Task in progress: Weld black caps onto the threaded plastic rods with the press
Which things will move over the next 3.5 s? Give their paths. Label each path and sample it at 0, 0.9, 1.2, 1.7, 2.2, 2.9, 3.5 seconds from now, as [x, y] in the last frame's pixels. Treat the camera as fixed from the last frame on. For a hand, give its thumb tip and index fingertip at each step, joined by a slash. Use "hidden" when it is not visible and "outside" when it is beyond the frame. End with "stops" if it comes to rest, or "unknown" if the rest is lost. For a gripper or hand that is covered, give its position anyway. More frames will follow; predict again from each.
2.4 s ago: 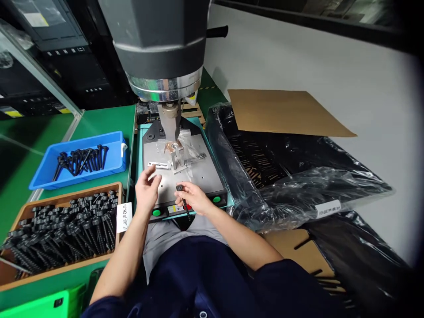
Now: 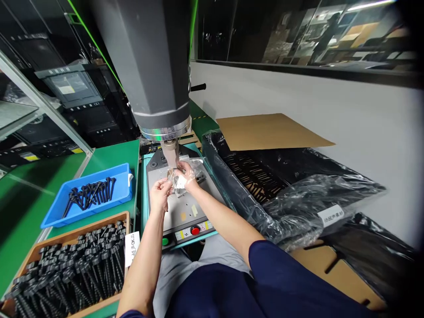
left hand: [172, 181]/[167, 179] [174, 182]/[169, 180] [154, 171]/[166, 175] [166, 160]/[164, 159] unknown
right hand: [175, 170]/[175, 166] [184, 183]/[183, 170] [187, 203]/[184, 178] [187, 181]/[179, 183] [178, 191]/[173, 190] [193, 171]/[194, 170] [195, 171]/[198, 162]

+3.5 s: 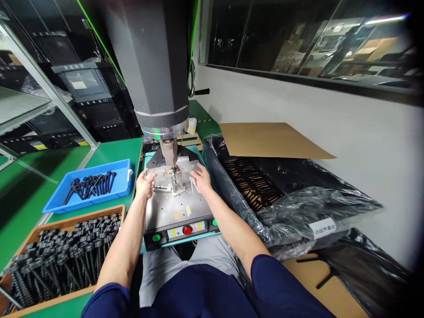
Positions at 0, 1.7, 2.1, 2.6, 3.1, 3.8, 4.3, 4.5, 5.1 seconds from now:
clear plastic film: [174, 179] [174, 179] [174, 179] [174, 179] [174, 179] [163, 186] [162, 185] [166, 188] [157, 185]
left hand: [157, 174]/[148, 168] [152, 177]/[144, 174] [153, 223]/[142, 214] [155, 238]/[145, 226] [163, 219]/[154, 209] [163, 197]/[160, 189] [158, 194]/[156, 185] [158, 193]/[155, 183] [156, 189]/[152, 180]
right hand: [192, 172]/[197, 163] [200, 176]/[202, 171] [217, 215]/[220, 204] [219, 223]/[221, 209] [218, 223]/[221, 209] [186, 218]/[185, 212] [180, 185]/[177, 185] [180, 179]/[181, 177] [174, 181]/[177, 178]

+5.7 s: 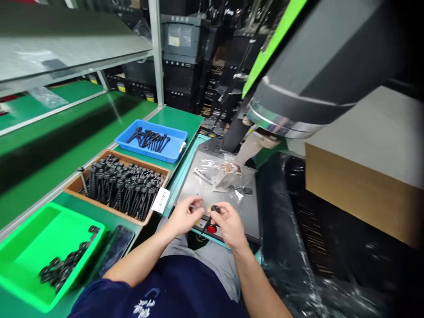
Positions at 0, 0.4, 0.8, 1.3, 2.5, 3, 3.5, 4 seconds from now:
black threaded rod with cap: [212, 215] [164, 194] [95, 194] hidden hidden hidden hidden hidden
blue plastic tray of rods: [152, 140] [152, 140] [152, 140] [152, 140] [149, 139] [138, 112] [130, 121] [108, 163]
brown tray of capped rods: [121, 185] [121, 185] [121, 185] [121, 185] [114, 188] [126, 177] [138, 152] [145, 135]
left hand: [203, 210]/[203, 199] [163, 205]/[165, 206] [103, 194]/[100, 196] [111, 201]/[107, 199] [122, 207]/[116, 202] [135, 193]/[124, 189] [155, 154]/[145, 154] unknown
right hand: [209, 212]/[213, 209] [202, 212]/[202, 200] [201, 218]/[199, 211] [185, 214]/[184, 210] [176, 147]/[178, 148] [180, 127]/[182, 127] [181, 140]/[182, 139] [157, 180]/[157, 178]

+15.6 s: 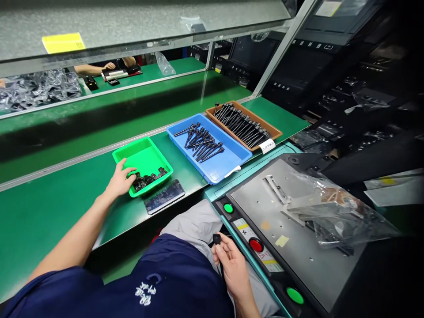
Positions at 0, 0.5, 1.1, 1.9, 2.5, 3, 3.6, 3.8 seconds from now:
green plastic tray of caps: [142, 165] [159, 159] [166, 161] stops
black threaded rod: [218, 250] [222, 247] [225, 249] [250, 238] [245, 242] [253, 242] [297, 259] [291, 256]
small black cap: hidden hidden hidden [252, 230] [249, 234] [256, 237] [306, 241] [303, 238]
left hand: [136, 175]/[136, 170] [157, 175]/[159, 164] [162, 170]/[162, 168] [247, 230]/[256, 228] [251, 243]/[247, 236] [255, 243]/[264, 237] [288, 209]/[285, 194] [306, 207]/[297, 189]
right hand: [217, 243]/[215, 233] [220, 240]/[218, 231] [224, 242]/[222, 233] [253, 241]/[252, 233] [249, 242]/[247, 236] [254, 242]/[252, 238] [308, 244]/[301, 236] [307, 239]/[301, 236]

